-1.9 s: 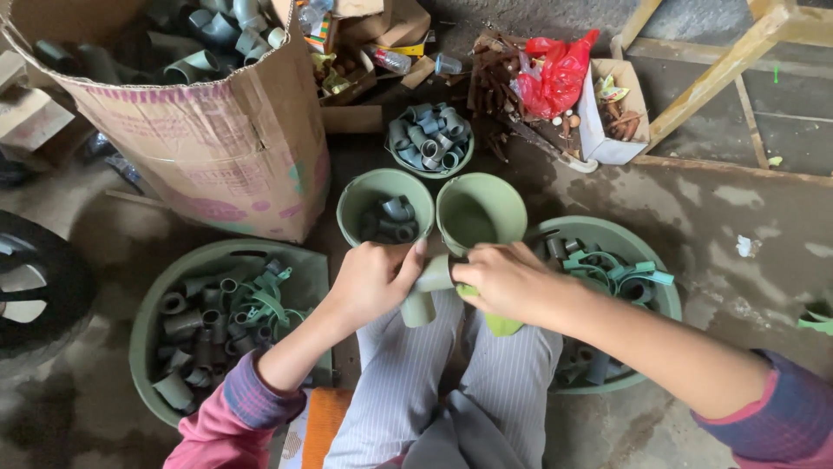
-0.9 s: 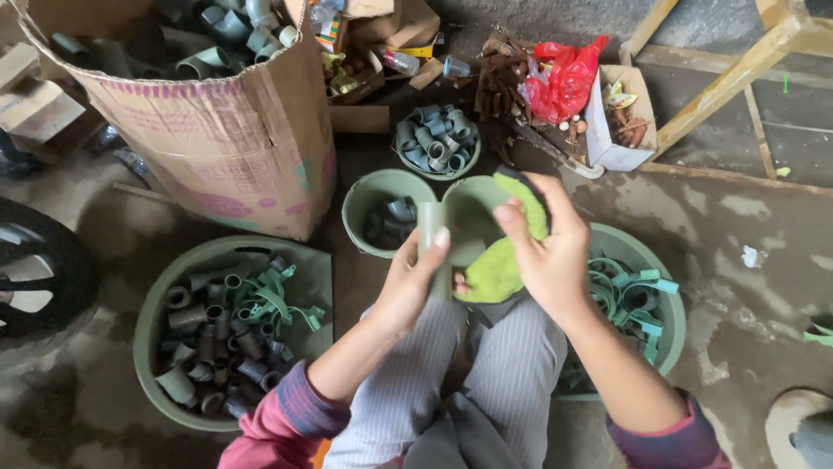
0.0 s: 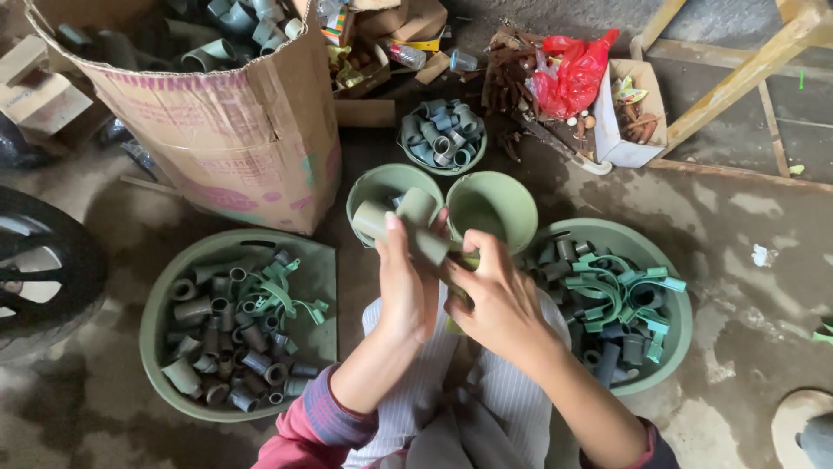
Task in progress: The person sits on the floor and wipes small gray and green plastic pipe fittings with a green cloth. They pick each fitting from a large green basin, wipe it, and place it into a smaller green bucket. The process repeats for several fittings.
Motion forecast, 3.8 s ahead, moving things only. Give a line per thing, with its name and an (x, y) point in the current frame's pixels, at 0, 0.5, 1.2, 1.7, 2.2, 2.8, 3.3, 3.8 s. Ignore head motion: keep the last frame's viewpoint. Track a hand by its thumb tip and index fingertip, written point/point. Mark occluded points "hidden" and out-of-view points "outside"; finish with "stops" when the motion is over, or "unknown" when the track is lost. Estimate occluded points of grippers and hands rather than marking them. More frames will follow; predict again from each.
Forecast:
gray-green T-shaped pipe fitting: (406, 233) (418, 242) (407, 239) (416, 223) (415, 243) (411, 258) (411, 241) (440, 247)
green cloth: (459, 280) (462, 293) (445, 286) (434, 295) (477, 281) (441, 305) (476, 261) (461, 300)
left hand: (388, 215)/(397, 204) (399, 228)/(402, 220) (390, 228)/(398, 205) (386, 216)/(435, 205) (401, 213)/(420, 195) (412, 248)/(393, 227) (383, 230)/(397, 215) (439, 244)/(433, 241)
right hand: (456, 292)/(448, 271) (447, 295)/(440, 284) (456, 286)/(448, 275) (427, 283)/(428, 274) (472, 274)/(473, 254) (416, 290)/(415, 280) (483, 255)/(489, 222) (457, 246)/(467, 255)

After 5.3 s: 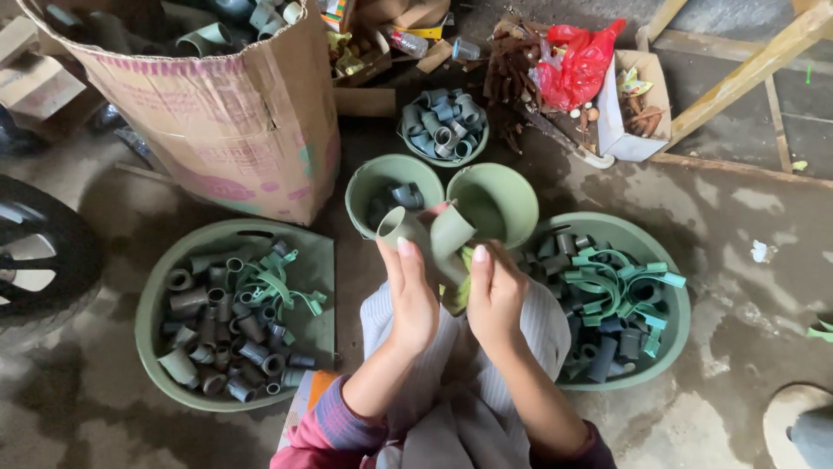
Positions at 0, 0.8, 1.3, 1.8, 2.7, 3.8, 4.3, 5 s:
gray-green T-shaped pipe fitting: (428, 241) (445, 248) (467, 231) (461, 250) (481, 271) (457, 288) (482, 292) (466, 291)
green cloth: (459, 284) (480, 278) (488, 275) (489, 240) (489, 211) (484, 262) (489, 315) (541, 306)
left hand: (420, 227)/(396, 192) (417, 232)/(440, 205) (448, 243)/(426, 189) (432, 228)/(457, 211) (437, 218)/(481, 227) (429, 270)/(448, 234) (464, 252)/(500, 244) (446, 238)/(504, 244)
right hand: (483, 251)/(470, 254) (478, 284)/(480, 251) (462, 268)/(504, 247) (486, 256)/(497, 223) (520, 240)/(504, 223) (496, 268)/(470, 266) (533, 306)/(480, 284) (585, 289)/(556, 279)

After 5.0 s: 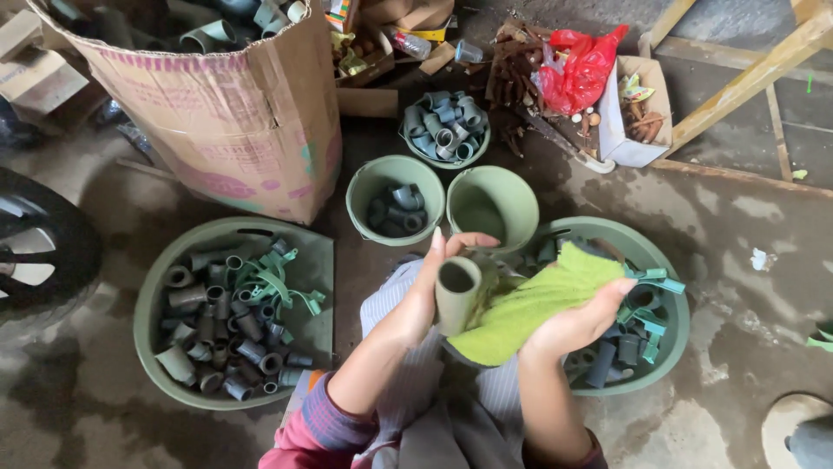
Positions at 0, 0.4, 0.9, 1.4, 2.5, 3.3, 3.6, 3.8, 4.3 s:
gray-green T-shaped pipe fitting: (462, 289) (434, 254) (434, 245) (442, 271) (400, 227) (418, 236) (443, 289) (451, 259) (447, 280)
green cloth: (536, 305) (458, 265) (461, 329) (466, 340) (423, 324) (439, 338) (470, 320) (449, 319) (468, 288)
left hand: (442, 235)/(501, 243) (407, 216)/(447, 225) (435, 219)/(448, 214) (472, 272)/(445, 242) (403, 233)/(365, 204) (422, 252)/(403, 182) (446, 294)/(477, 219) (420, 253)/(462, 203) (430, 251)/(468, 216)
right hand: (581, 288)/(552, 278) (448, 294)/(462, 259) (493, 314)/(475, 294) (486, 257)/(470, 257) (417, 289)/(418, 274) (441, 313)/(432, 276) (479, 278)/(465, 245) (460, 309)/(451, 272) (489, 270)/(481, 235)

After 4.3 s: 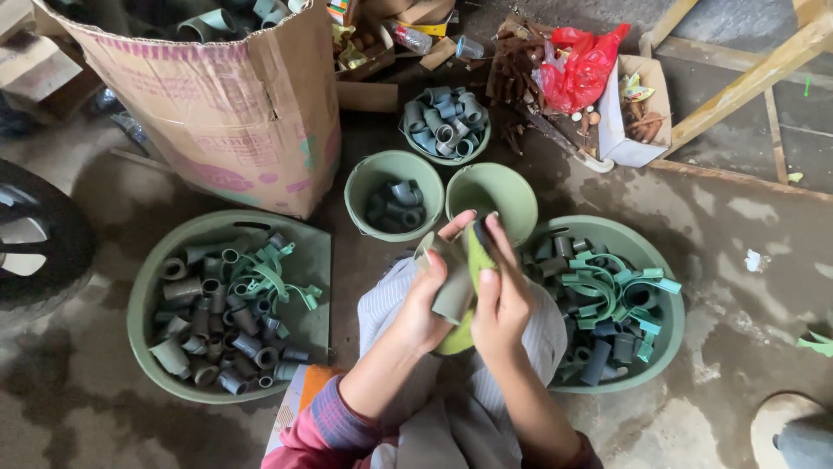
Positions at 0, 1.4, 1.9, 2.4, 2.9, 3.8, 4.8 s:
gray-green T-shaped pipe fitting: (449, 278) (428, 233) (430, 137) (395, 189) (392, 203) hidden hidden
green cloth: (471, 287) (462, 327) (469, 232) (450, 258) (431, 232) (284, 246) (257, 285)
left hand: (434, 249)/(471, 213) (448, 227)/(419, 185) (415, 153)/(389, 111) (379, 200)/(373, 193) (391, 220)/(388, 215) (287, 321)/(277, 322) (226, 290)/(232, 287)
right hand: (493, 269)/(485, 233) (472, 256)/(474, 271) (458, 164)/(457, 155) (423, 204)/(423, 215) (396, 192)/(410, 212) (234, 227)/(235, 233) (259, 284)/(227, 285)

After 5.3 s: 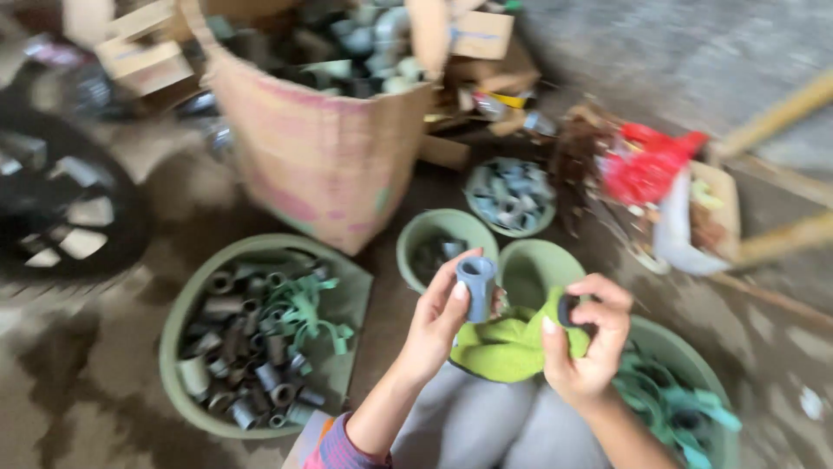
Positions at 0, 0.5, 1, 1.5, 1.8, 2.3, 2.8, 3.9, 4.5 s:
green cloth: (514, 344) (651, 408) (614, 459) outside (590, 466) (619, 455) outside (574, 466) (574, 455)
blue-gray straight pipe fitting: (476, 287) (609, 395) (603, 409) (595, 439) (612, 426) (584, 403) (585, 443) (552, 401) (579, 413)
left hand: (464, 289)/(480, 253) (583, 365)/(595, 381) (568, 375)/(580, 379) (583, 397)/(611, 393) (569, 397)/(594, 374) (539, 377)/(555, 355) (569, 394)/(604, 391) (547, 374)/(571, 371) (562, 393)/(586, 381)
right hand: (555, 322)/(578, 319) (678, 440)/(647, 371) (664, 412)/(611, 382) outside/(616, 434) (678, 431)/(606, 390) (675, 460)/(663, 403) outside/(597, 438) (625, 422)/(605, 386) (650, 381)/(627, 370)

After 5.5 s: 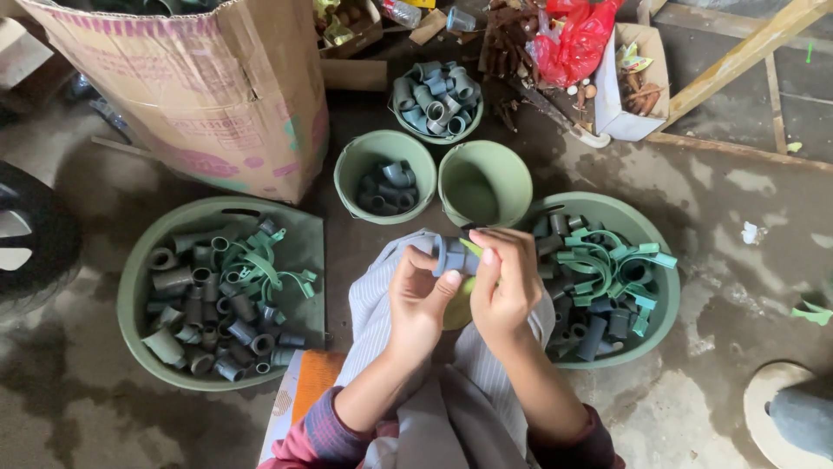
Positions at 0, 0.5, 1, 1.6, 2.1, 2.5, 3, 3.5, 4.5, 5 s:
green cloth: (461, 302) (469, 300) (473, 299) (469, 299) (484, 300) (490, 309) (482, 295) (479, 302) (465, 303) (496, 306)
blue-gray straight pipe fitting: (454, 258) (469, 265) (471, 269) (468, 265) (483, 266) (488, 277) (462, 264) (464, 271) (454, 262) (471, 285)
left hand: (452, 264)/(433, 268) (473, 285)/(457, 280) (472, 287)/(469, 282) (462, 274)/(466, 278) (470, 295)/(480, 271) (481, 306)/(485, 285) (444, 284)/(457, 268) (448, 291)/(458, 273) (442, 265)/(434, 230) (476, 310)/(477, 277)
right hand: (488, 253)/(470, 233) (519, 257)/(491, 239) (507, 270)/(483, 251) (501, 263)/(481, 251) (532, 238)/(496, 247) (551, 238)/(504, 250) (512, 292)/(517, 250) (475, 294)/(530, 223) (458, 289)/(507, 230) (502, 268)/(517, 205)

